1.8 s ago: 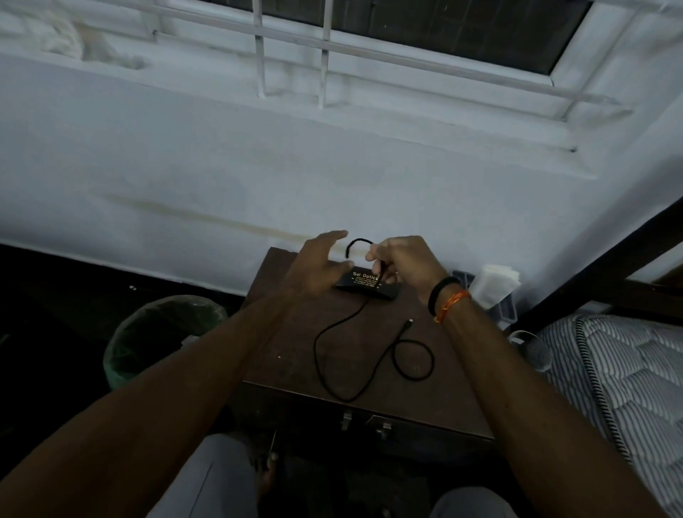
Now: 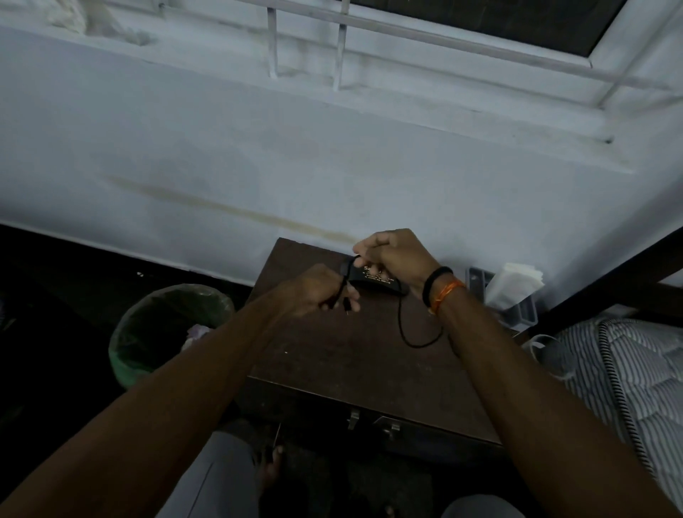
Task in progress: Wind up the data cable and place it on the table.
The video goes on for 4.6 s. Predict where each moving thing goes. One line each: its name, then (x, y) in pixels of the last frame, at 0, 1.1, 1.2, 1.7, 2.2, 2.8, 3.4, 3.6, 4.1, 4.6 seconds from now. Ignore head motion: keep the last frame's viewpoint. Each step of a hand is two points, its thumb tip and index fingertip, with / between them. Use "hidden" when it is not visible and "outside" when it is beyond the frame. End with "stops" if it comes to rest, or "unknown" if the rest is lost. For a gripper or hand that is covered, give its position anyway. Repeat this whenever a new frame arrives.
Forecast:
black data cable: (384, 299) (365, 293) (361, 293) (327, 277) (326, 280) (337, 303) (319, 287) (328, 295) (324, 285) (322, 288)
left hand: (348, 289)/(354, 301) (349, 280)/(358, 290) (344, 284)/(354, 290) (318, 271)/(343, 264) (327, 260)/(343, 264) (339, 286)/(353, 298) (325, 273)/(330, 269) (338, 286)/(345, 285) (326, 254)/(342, 277) (328, 269)/(333, 274)
right hand: (364, 253)/(357, 255) (347, 248)/(349, 267) (341, 243)/(339, 262) (337, 296)/(331, 311) (348, 303)/(346, 321) (348, 258)/(353, 277) (348, 299)/(358, 322) (358, 270)/(374, 290) (326, 295)/(332, 304) (366, 294)/(373, 311)

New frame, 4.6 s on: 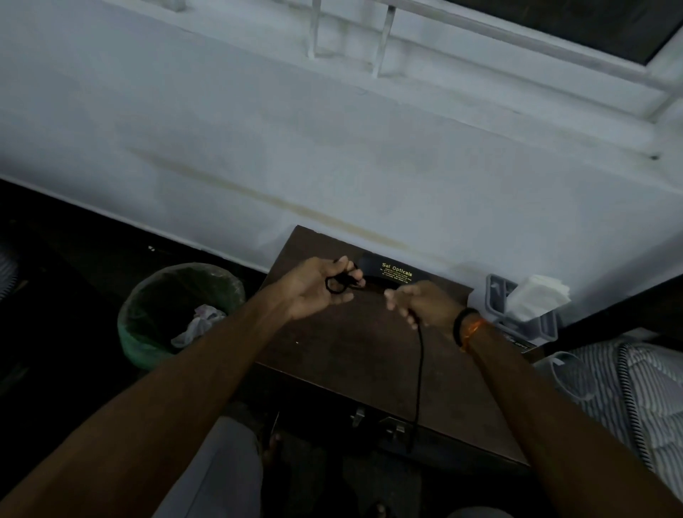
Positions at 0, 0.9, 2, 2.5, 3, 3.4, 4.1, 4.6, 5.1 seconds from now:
black data cable: (341, 282) (341, 271) (346, 284) (343, 281) (352, 280) (357, 287) (365, 288) (372, 293) (379, 285)
left hand: (350, 263)/(354, 269) (349, 255)/(355, 256) (354, 269)/(358, 275) (346, 263)/(364, 269) (354, 263)/(352, 270) (359, 270)/(353, 279) (371, 270)/(372, 280) (383, 269)/(379, 287) (374, 273)/(375, 280)
right hand: (385, 292)/(391, 310) (375, 292)/(381, 315) (385, 286)/(397, 303) (354, 272)/(344, 280) (373, 289)/(377, 293) (373, 289)/(363, 283) (378, 289)/(369, 280) (384, 285)/(379, 288) (397, 273)/(401, 271)

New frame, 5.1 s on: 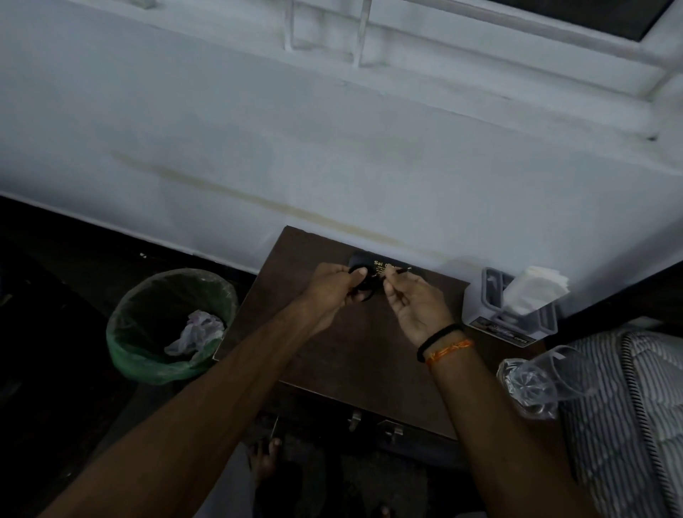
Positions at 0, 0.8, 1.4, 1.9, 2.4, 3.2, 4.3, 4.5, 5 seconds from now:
black data cable: (369, 284) (373, 288) (379, 295) (376, 290) (382, 302) (442, 335) (453, 333) (454, 337) (453, 348)
left hand: (364, 272)/(365, 279) (370, 284)/(372, 280) (376, 299)/(373, 291) (377, 295)/(377, 288) (385, 297)/(388, 295) (442, 333)/(441, 330) (454, 330)/(459, 315) (451, 333)/(461, 318) (441, 336)/(448, 331)
right hand: (387, 272)/(392, 269) (389, 277)/(383, 263) (384, 290)/(391, 288) (384, 303)/(393, 286) (393, 303)/(389, 291) (454, 329)/(452, 323) (462, 321)/(463, 326) (459, 323)/(456, 331) (455, 349)/(465, 339)

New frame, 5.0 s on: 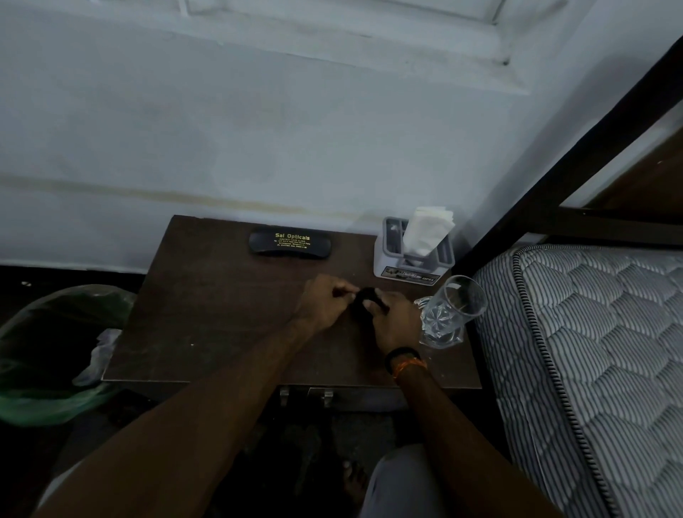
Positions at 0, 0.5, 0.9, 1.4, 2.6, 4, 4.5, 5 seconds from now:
right hand: (367, 303)/(377, 291) (365, 302)/(381, 287) (383, 298)/(385, 288) (356, 285)/(374, 277) (373, 304)/(374, 283) (361, 306)/(377, 283) (353, 317)/(367, 287) (350, 312)/(375, 288)

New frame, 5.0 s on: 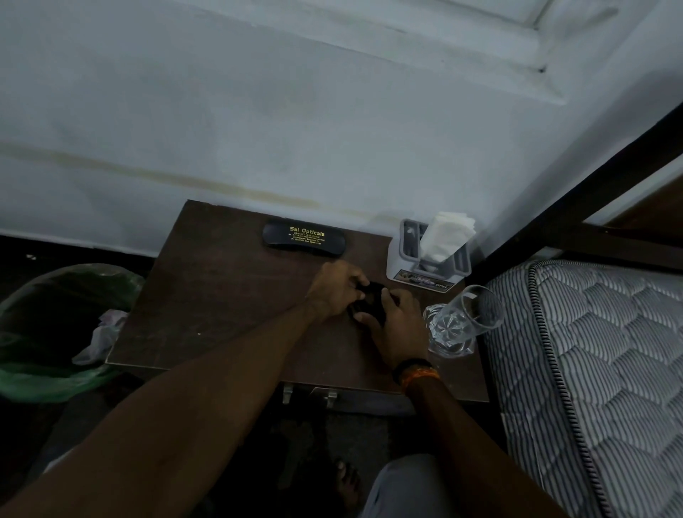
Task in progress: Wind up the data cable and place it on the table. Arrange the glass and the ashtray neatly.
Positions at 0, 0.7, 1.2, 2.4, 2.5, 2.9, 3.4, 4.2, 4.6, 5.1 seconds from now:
black data cable: (368, 302) (375, 297) (375, 297) (376, 307) (379, 308) (392, 298) (387, 300) (365, 301) (357, 298) (354, 299)
clear drinking glass: (468, 315) (468, 315) (468, 315) (468, 315) (468, 315) (464, 317) (454, 309) (440, 295) (433, 294) (428, 295)
clear glass ashtray: (449, 332) (449, 332) (449, 332) (449, 332) (449, 332) (450, 332) (441, 325) (427, 312) (421, 309) (417, 310)
grey tissue holder with tissues: (429, 256) (429, 256) (429, 256) (406, 250) stops
left hand: (362, 296)/(366, 282) (374, 266)/(375, 257) (401, 250)/(394, 244) (374, 302)/(371, 294) (373, 314)/(371, 303) (370, 316)/(391, 297) (379, 325)/(378, 304) (359, 318)/(361, 300) (347, 314)/(350, 302) (347, 312)/(348, 303)
right hand: (361, 313)/(387, 291) (446, 272)/(447, 263) (461, 267)/(459, 277) (483, 328)/(525, 303) (472, 345)/(514, 320) (440, 367)/(479, 328) (423, 351)/(447, 320) (411, 342)/(438, 298) (403, 330)/(430, 297) (408, 339)/(433, 294)

